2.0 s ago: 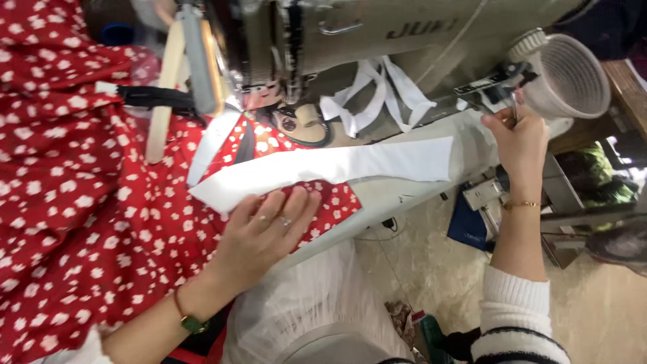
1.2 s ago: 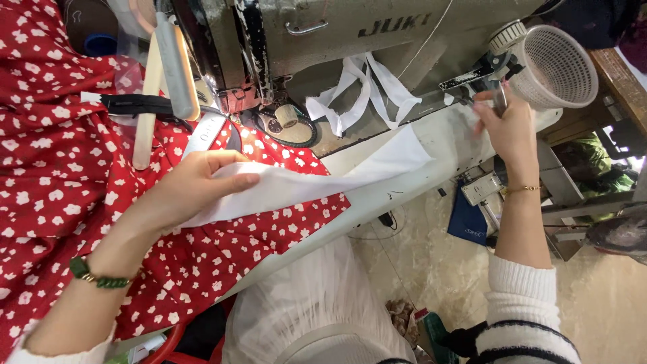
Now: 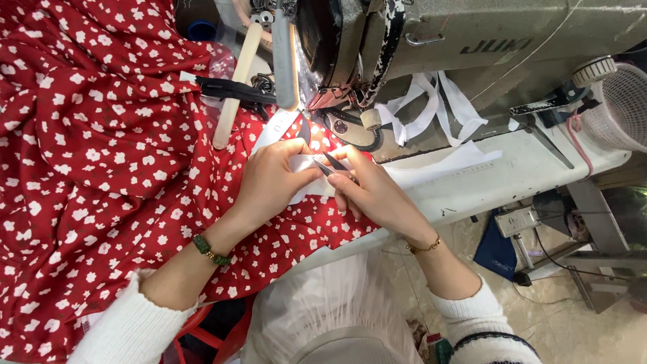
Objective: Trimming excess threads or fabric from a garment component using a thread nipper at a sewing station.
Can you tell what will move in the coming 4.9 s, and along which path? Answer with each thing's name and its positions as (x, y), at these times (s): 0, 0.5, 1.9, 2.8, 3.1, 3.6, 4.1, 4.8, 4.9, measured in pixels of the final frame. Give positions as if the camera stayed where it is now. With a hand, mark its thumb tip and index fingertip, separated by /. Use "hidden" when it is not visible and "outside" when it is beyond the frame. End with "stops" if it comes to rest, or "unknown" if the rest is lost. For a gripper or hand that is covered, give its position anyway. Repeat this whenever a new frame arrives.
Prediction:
white fabric collar piece: (308, 172) (335, 177) (352, 207) (334, 174) (329, 185) (314, 179) (331, 156) stops
dark metal thread nipper: (334, 168) (378, 160) hidden (562, 130) (498, 153) (377, 197) (396, 184) (354, 182) (354, 182)
left hand: (318, 172)/(307, 168) (317, 172)/(307, 166) (345, 187)/(332, 200) (299, 199)/(292, 205) (289, 224)/(280, 221) (319, 199)/(336, 201) (342, 170)/(343, 171) (342, 174)/(348, 174) (342, 175)/(349, 174)
right hand: (333, 176)/(329, 166) (354, 162)/(357, 143) (343, 239)/(331, 231) (556, 133)/(540, 137) (517, 138)/(508, 136) (370, 190)/(370, 185) (387, 193)/(390, 166) (356, 191)/(346, 167) (356, 191)/(347, 165)

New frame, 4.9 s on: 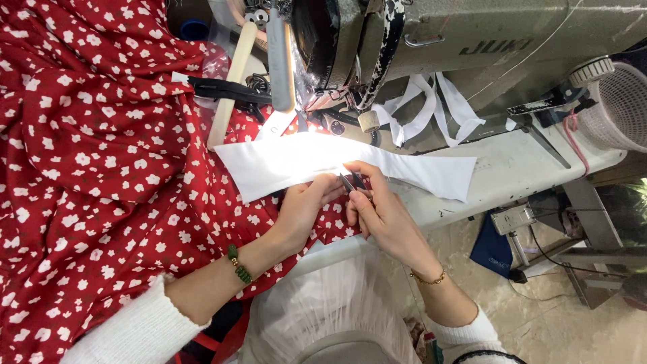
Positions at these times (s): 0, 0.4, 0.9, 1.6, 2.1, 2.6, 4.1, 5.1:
white fabric collar piece: (334, 157) (337, 156) (339, 159) (339, 160) (341, 164) (343, 160) (345, 164) (346, 168)
dark metal thread nipper: (353, 184) (364, 185) (363, 189) (364, 188) (363, 187) (363, 187) (361, 187) (374, 190)
left hand: (341, 176)/(347, 175) (342, 177)/(345, 175) (344, 177)/(341, 175) (347, 181)/(338, 174) (354, 181)/(342, 179) (351, 182)/(348, 174) (352, 182)/(346, 180) (359, 182)/(351, 181)
right hand: (355, 193)/(346, 167) (365, 192)/(354, 172) (365, 199)/(355, 174) (367, 199)/(355, 175) (364, 192)/(356, 180) (364, 194)/(353, 175) (364, 195)/(351, 181) (351, 182)/(358, 187)

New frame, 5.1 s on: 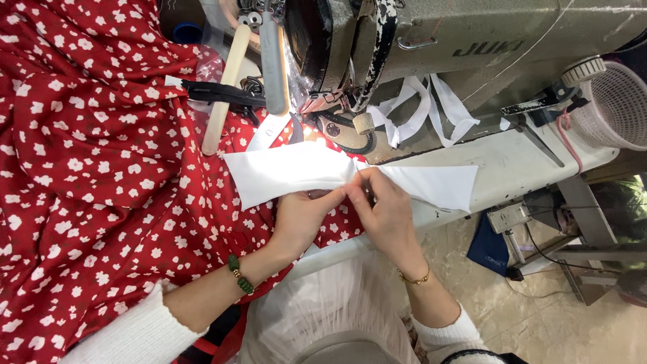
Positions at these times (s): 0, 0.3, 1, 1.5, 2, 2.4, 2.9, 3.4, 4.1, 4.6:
white fabric collar piece: (342, 170) (347, 170) (342, 167) (339, 171) (333, 177) (324, 162) (329, 161) (330, 157) (330, 157) (324, 173)
dark metal thread nipper: (370, 192) (421, 177) (517, 147) (420, 208) (416, 218) (400, 175) (422, 183) (344, 186) (344, 185) (347, 175)
left hand: (354, 184)/(347, 183) (350, 195)/(340, 186) (337, 183)/(332, 194) (332, 192)/(331, 184) (316, 201)/(319, 195) (285, 179)/(291, 171) (321, 184)/(314, 172) (327, 170)/(326, 171) (334, 174)/(321, 175) (339, 188)/(325, 178)
right hand: (347, 185)/(354, 189) (347, 190)/(354, 194) (512, 146)/(518, 140) (409, 211)/(410, 199) (412, 197)/(409, 200) (401, 174)/(400, 169) (421, 189)/(412, 173) (349, 195)/(336, 171) (348, 194)/(334, 173) (347, 182)/(342, 190)

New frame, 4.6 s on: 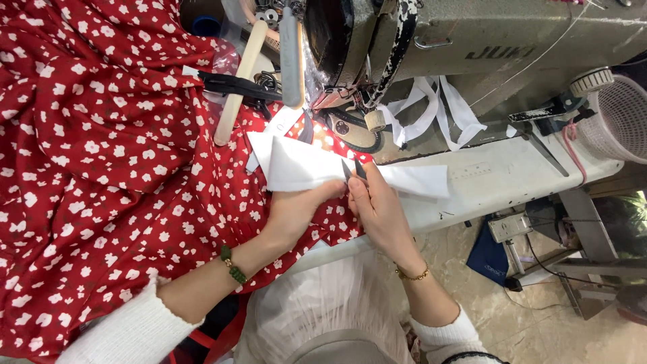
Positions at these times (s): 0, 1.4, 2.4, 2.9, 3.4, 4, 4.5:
white fabric collar piece: (332, 169) (333, 158) (334, 158) (333, 159) (334, 158) (335, 158) (341, 160)
dark metal thread nipper: (354, 172) (350, 181) (350, 182) (354, 183) (350, 183) (364, 193) (456, 167)
left hand: (346, 183)/(332, 174) (337, 179)/(334, 169) (335, 179)/(333, 170) (339, 175)/(339, 172) (333, 179)/(332, 176) (351, 174)/(347, 167) (328, 183)/(324, 180)
right hand: (355, 179)/(348, 186) (353, 191)/(342, 170) (352, 192)/(341, 168) (355, 189)/(340, 173) (353, 191)/(339, 171) (361, 189)/(346, 172) (448, 165)/(443, 142)

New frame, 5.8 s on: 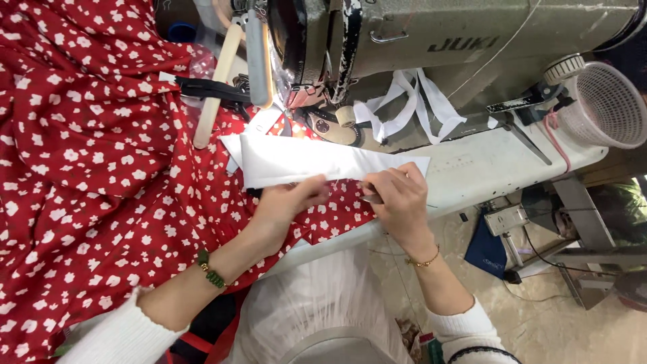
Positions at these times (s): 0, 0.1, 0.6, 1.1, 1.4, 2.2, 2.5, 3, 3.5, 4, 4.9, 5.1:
dark metal thread nipper: (370, 192) (365, 196) (357, 177) (351, 177) (352, 176) (347, 176) (347, 176) (349, 175) (356, 170) (367, 166) (361, 158) (361, 149)
left hand: (328, 180)/(325, 187) (348, 180)/(348, 184) (342, 165)/(345, 171) (341, 166)/(346, 171) (342, 168)/(346, 171) (345, 167)/(352, 173) (342, 168)/(351, 174) (339, 169)/(347, 176) (339, 166)/(351, 170) (337, 173)/(348, 178) (338, 179)/(341, 177) (339, 172)/(340, 174)
right hand: (367, 176)/(368, 189) (361, 175)/(363, 187) (358, 185)/(348, 163) (349, 186)/(341, 164) (351, 185)/(342, 164) (348, 184)/(338, 165) (348, 184)/(338, 165) (348, 180)/(338, 167) (355, 176)/(341, 164) (343, 163)/(350, 171) (339, 161)/(340, 160) (339, 160)/(345, 162)

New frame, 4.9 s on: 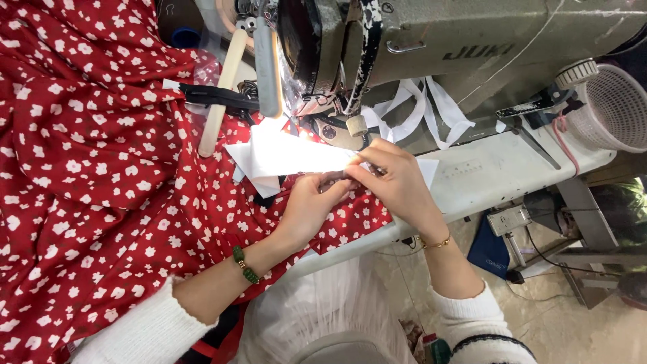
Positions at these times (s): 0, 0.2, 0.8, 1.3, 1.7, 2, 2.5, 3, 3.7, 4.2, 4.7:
white fabric collar piece: (329, 158) (330, 159) (328, 158) (324, 156) (323, 153) (323, 153) (321, 153) (309, 159) (334, 170) (339, 174) (337, 175)
dark metal thread nipper: (372, 165) (372, 156) (368, 155) (362, 153) (366, 147) (370, 147) (375, 160) (390, 161) (361, 178) (368, 176) (363, 181)
left hand: (347, 185)/(350, 182) (349, 178)/(349, 180) (350, 174)/(348, 179) (346, 175)/(350, 179) (346, 171)/(353, 170) (345, 171)/(353, 168) (345, 168)/(357, 171) (348, 179)/(356, 153) (336, 165)/(346, 170) (345, 179)/(348, 169) (342, 177)/(347, 166)
right hand: (350, 168)/(350, 167) (350, 167)/(356, 169) (352, 166)/(360, 172) (350, 164)/(357, 170) (355, 157)/(363, 167) (357, 153)/(362, 166) (349, 175)/(362, 165) (366, 166)/(386, 177) (360, 189)/(351, 162) (368, 180)/(355, 157) (362, 185)/(349, 162)

